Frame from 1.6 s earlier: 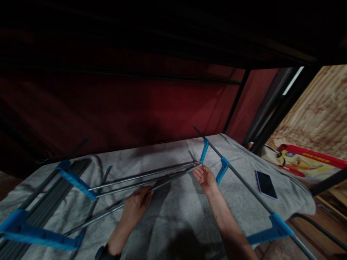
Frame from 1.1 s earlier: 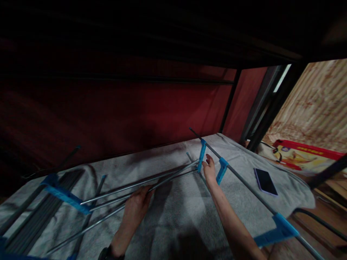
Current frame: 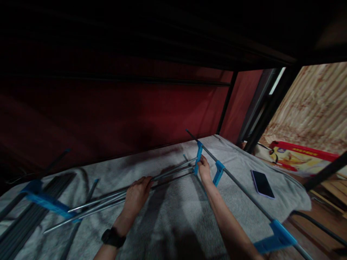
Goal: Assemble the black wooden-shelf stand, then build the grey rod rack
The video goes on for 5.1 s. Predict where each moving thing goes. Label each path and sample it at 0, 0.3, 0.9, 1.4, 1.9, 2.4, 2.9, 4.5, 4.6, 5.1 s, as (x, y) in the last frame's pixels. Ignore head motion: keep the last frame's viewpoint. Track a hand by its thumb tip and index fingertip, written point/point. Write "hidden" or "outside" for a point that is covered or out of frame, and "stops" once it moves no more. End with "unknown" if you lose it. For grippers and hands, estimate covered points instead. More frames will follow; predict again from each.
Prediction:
grey metal rod: (139, 186) (139, 186) (139, 184) (139, 180) (142, 180) (141, 183) (140, 182) (136, 184) stops
grey rod rack with blue brackets: (147, 189) (147, 189) (148, 189) (148, 188) (148, 190) (147, 193) (146, 192) (141, 198) stops
left hand: (151, 182)/(152, 179) (151, 182)/(152, 178) (152, 180)/(152, 176) (152, 177)/(153, 174) (153, 179)/(153, 177) (149, 182)/(153, 181) (145, 184)/(154, 178) (150, 182)/(154, 180) (152, 186)/(156, 178) (77, 221)/(76, 217)

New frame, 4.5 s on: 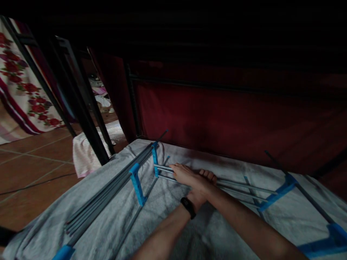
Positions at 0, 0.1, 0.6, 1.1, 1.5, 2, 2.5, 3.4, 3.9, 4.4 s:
left hand: (212, 182)/(216, 182) (214, 186)/(219, 182) (163, 175)/(162, 173) (147, 155)/(156, 157) (150, 151)/(156, 157) stops
right hand: (175, 173)/(171, 172) (175, 171)/(169, 170) (169, 168)/(164, 164) (167, 166)/(164, 165) (166, 165)/(164, 165) (166, 166)/(164, 165) (168, 165)/(166, 165) (168, 166)/(166, 164) (168, 165)/(166, 163) (168, 165)/(166, 167)

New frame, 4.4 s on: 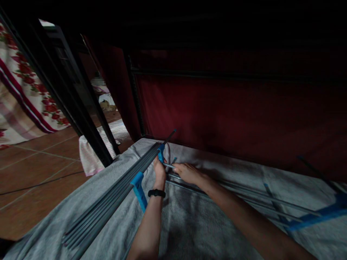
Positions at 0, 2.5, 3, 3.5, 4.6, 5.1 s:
grey metal rod: (219, 183) (228, 183) stops
grey rod rack with blue brackets: (216, 200) (218, 198) (212, 193) (214, 194) (219, 198) (219, 197)
left hand: (157, 153)/(162, 160) (154, 144)/(162, 151) unknown

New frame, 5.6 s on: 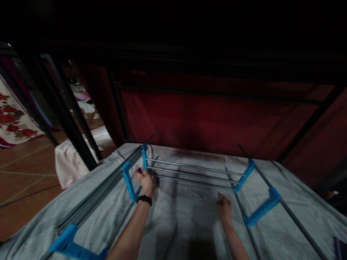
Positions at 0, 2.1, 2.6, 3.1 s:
left hand: (144, 170)/(144, 170) (180, 217)/(181, 206) (179, 217)/(181, 207) (180, 221)/(185, 212)
right hand: (219, 201)/(219, 195) (213, 212)/(211, 210) (212, 211)/(212, 204) (213, 210)/(215, 201)

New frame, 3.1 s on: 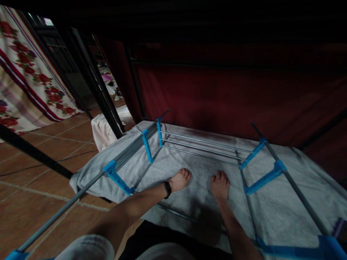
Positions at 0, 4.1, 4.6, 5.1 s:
small bunch of grey rods: hidden (173, 132) (192, 149) (192, 167)
left hand: (186, 180)/(191, 175) (161, 126)/(158, 127) (179, 142)/(177, 142) unknown
right hand: (215, 177)/(218, 171) (216, 177)/(216, 170) (233, 179)/(231, 180) (232, 182)/(231, 182)

